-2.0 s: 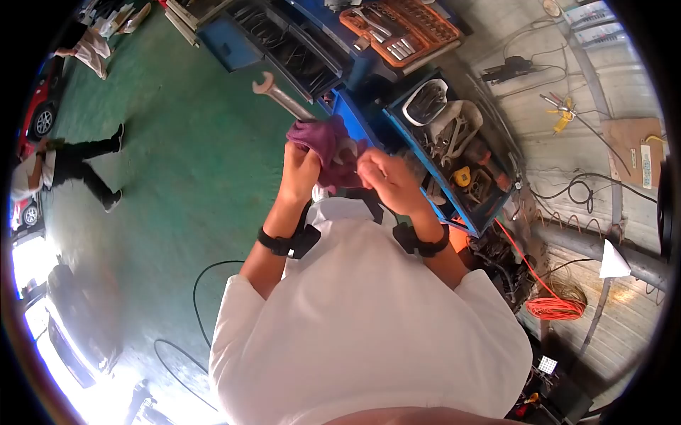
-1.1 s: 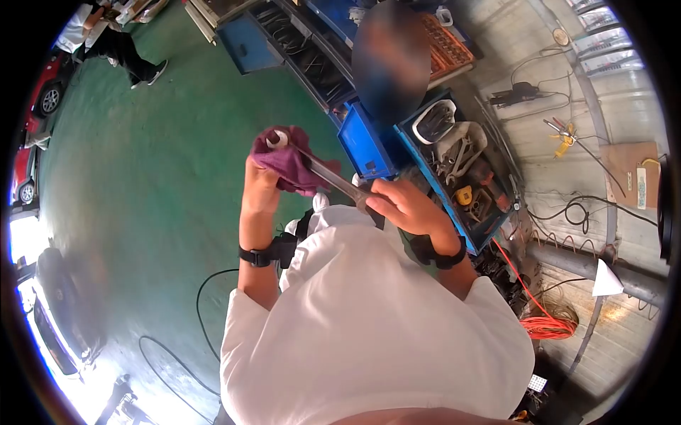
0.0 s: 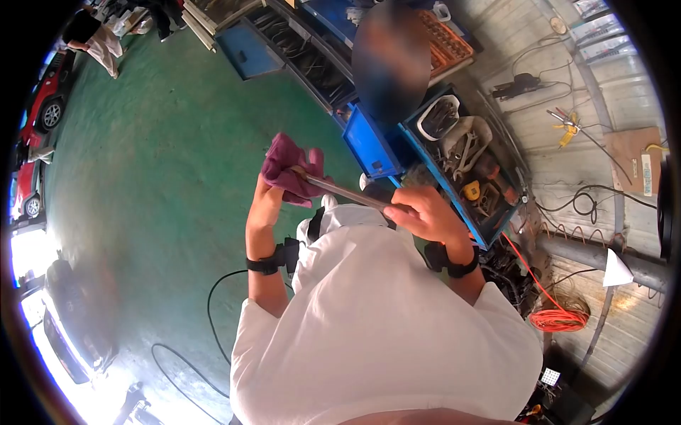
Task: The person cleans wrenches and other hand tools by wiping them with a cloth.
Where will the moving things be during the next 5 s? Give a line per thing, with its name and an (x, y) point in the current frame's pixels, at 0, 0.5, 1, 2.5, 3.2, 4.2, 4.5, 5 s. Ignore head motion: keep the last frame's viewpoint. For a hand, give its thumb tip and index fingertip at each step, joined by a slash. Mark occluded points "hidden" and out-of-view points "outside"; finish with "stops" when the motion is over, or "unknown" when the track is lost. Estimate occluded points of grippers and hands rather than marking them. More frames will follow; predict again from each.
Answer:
purple cloth: (291, 170) (267, 170) (248, 191) (339, 214) (337, 138) (298, 111) (395, 105) (384, 87)
large open-end wrench: (345, 192) (328, 199) (315, 194) (363, 151) (403, 97) (481, 86) (426, 106) (376, 76)
left hand: (290, 180)/(302, 172) (266, 183)/(275, 175) (227, 222)/(260, 154) (325, 226)/(358, 185) (344, 134)/(341, 112) (287, 106)/(285, 92) (397, 127)/(406, 110) (387, 78)/(383, 57)
right hand: (388, 211)/(404, 214) (369, 213)/(388, 213) (368, 161)/(383, 180) (367, 79)/(381, 101) (469, 54)/(474, 78) (525, 80)/(521, 100) (450, 70)/(462, 88) (412, 148)/(397, 108)

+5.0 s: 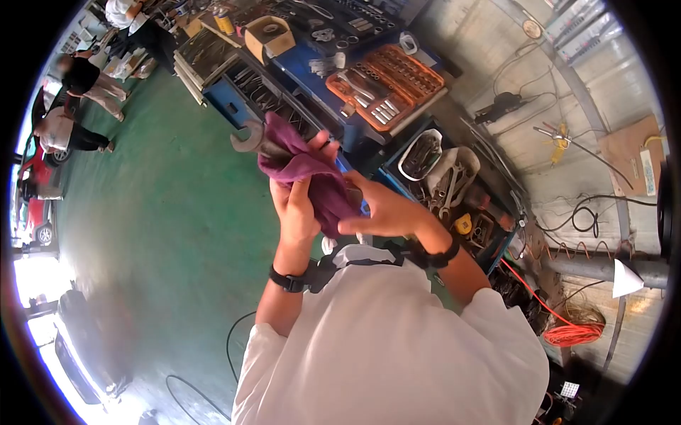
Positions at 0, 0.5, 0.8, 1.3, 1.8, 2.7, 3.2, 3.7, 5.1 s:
purple cloth: (309, 172) (327, 177) (338, 179) (337, 193) (343, 182) (362, 186) (329, 189) (319, 194) (280, 202)
large open-end wrench: (300, 163) (313, 158) (329, 151) (303, 179) (315, 174) (340, 170) (344, 209) (368, 207) (370, 218)
left hand: (309, 164)/(306, 139) (311, 154)/(329, 141) (317, 175)/(315, 168) (328, 198)/(330, 182) (328, 191)/(337, 175) (354, 180)/(361, 177) (304, 171)/(312, 166) (329, 193)/(319, 166) (261, 197)/(256, 179)
right hand: (338, 229)/(333, 183) (348, 199)/(352, 187) (360, 188)/(363, 181) (350, 204)/(349, 192) (361, 206)/(368, 197) (360, 204)/(372, 210) (362, 228)/(378, 240) (406, 230)/(417, 238) (400, 228)/(420, 248)

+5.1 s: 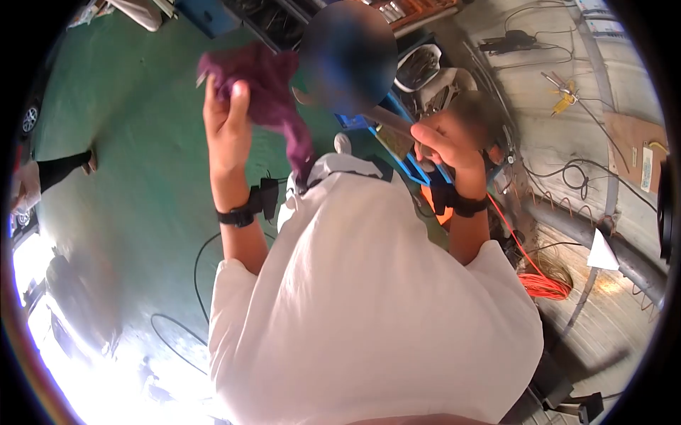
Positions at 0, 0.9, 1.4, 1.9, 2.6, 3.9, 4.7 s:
purple cloth: (262, 90) (250, 119) (279, 88) (338, 51) (321, 43) (312, 32) (292, 63)
large open-end wrench: (375, 114) (313, 136) (350, 95) (370, 72) (365, 63) hidden hidden
left hand: (239, 84)/(233, 65) (243, 142)/(237, 102) (287, 111)/(281, 69) (338, 67)/(337, 41) (304, 45)/(309, 31) (304, 27)/(303, 23) (280, 38)/(280, 42)
right hand: (412, 128)/(431, 156) (355, 144)/(379, 175) (390, 96)/(404, 122) (386, 91)/(403, 95) (390, 95)/(408, 97) (420, 81)/(418, 90) (409, 80)/(420, 81)

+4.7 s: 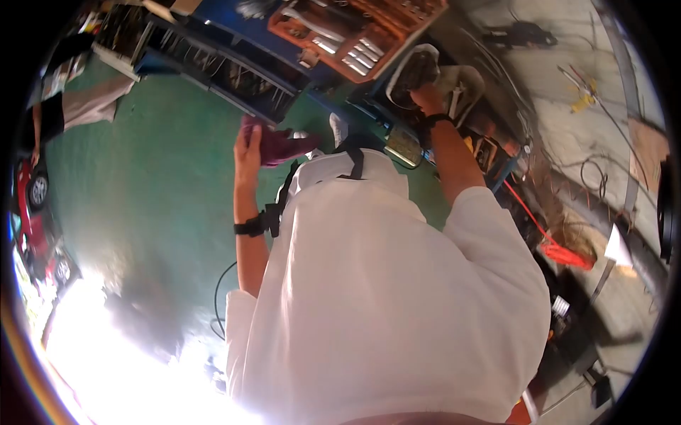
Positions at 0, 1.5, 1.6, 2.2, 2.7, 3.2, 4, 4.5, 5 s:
purple cloth: (275, 145) (306, 124) (316, 128) (285, 136) (255, 162) (246, 170) (245, 180) (254, 187) (314, 153)
small metal wrench: hidden hidden hidden (303, 106) (273, 167) (253, 182) (226, 166) (248, 178) (266, 187)
left hand: (252, 125)/(254, 122) (284, 133)/(297, 120) (297, 132)/(312, 126) (278, 121)/(297, 95) (251, 150)/(262, 128) (248, 175)/(244, 154) (254, 189)/(238, 180) (253, 167)/(245, 154) (268, 194)/(267, 179)
right hand: (408, 92)/(420, 87) (436, 71)/(438, 67) (435, 80)/(437, 72) (307, 152)/(309, 127) (269, 177)/(261, 155) (251, 206)/(256, 179) (251, 196)/(259, 167) (245, 188)/(254, 157) (349, 146)/(356, 124)

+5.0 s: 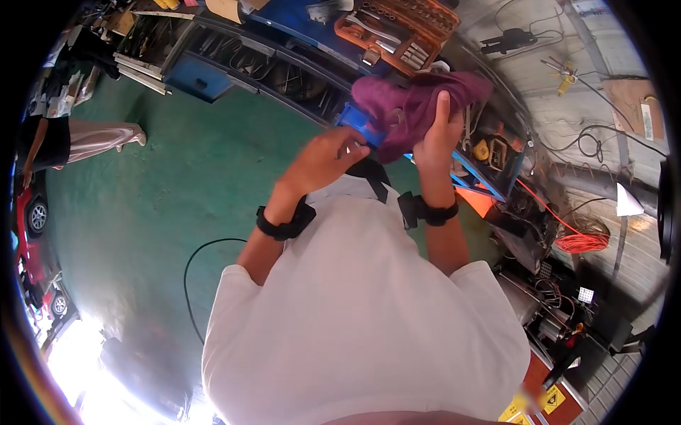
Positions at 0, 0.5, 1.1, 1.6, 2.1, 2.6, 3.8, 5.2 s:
purple cloth: (410, 108) (390, 122) (385, 125) (389, 141) (389, 149) (390, 153) (371, 155) (390, 140)
small metal wrench: (359, 147) (350, 139) (340, 142) (341, 149) (348, 151) (349, 150) (341, 152) (366, 166)
left hand: (363, 151)/(358, 140) (356, 154)/(358, 134) (346, 142)/(342, 134) (351, 153)/(340, 151) (354, 156)/(348, 154) (352, 156)/(348, 151) (337, 154)/(334, 150) (366, 166)/(360, 159)
right hand: (445, 94)/(443, 83) (405, 112)/(407, 100) (384, 128)/(385, 120) (397, 131)/(401, 111) (405, 135)/(407, 119) (417, 142)/(420, 123) (391, 163)/(387, 147) (392, 116)/(427, 112)

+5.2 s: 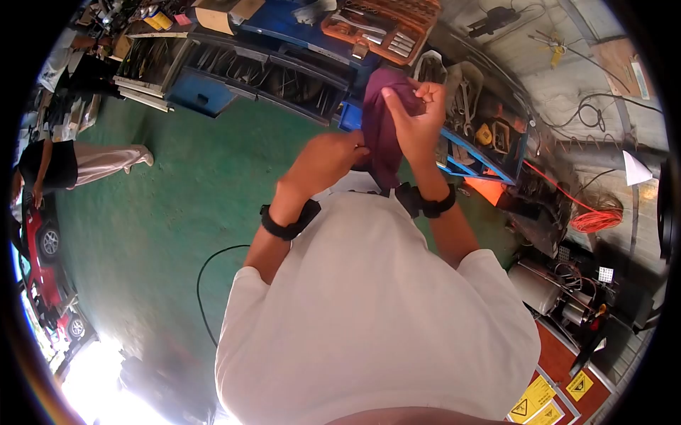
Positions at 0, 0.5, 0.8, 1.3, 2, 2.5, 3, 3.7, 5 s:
purple cloth: (383, 119) (371, 142) (368, 156) (360, 87) (394, 74) (360, 93) (376, 99) (359, 127) (360, 116)
small metal wrench: (364, 149) (366, 149) (368, 149) (370, 150) (386, 122) (359, 123) (364, 124) hidden (343, 130)
left hand: (363, 149)/(357, 143) (355, 139)/(353, 135) (361, 145)/(359, 140) (381, 158)/(369, 144) (378, 140)/(371, 135) (370, 126)/(363, 132) (365, 129)/(355, 129) (340, 152)/(334, 153) (340, 136)/(317, 144)
right hand: (381, 96)/(415, 87) (385, 164)/(374, 119) (381, 162)/(382, 138) (386, 109)/(384, 103) (405, 91)/(400, 85) (370, 108)/(371, 100) (397, 99)/(395, 99) (379, 132)/(373, 127) (366, 124)/(363, 115)

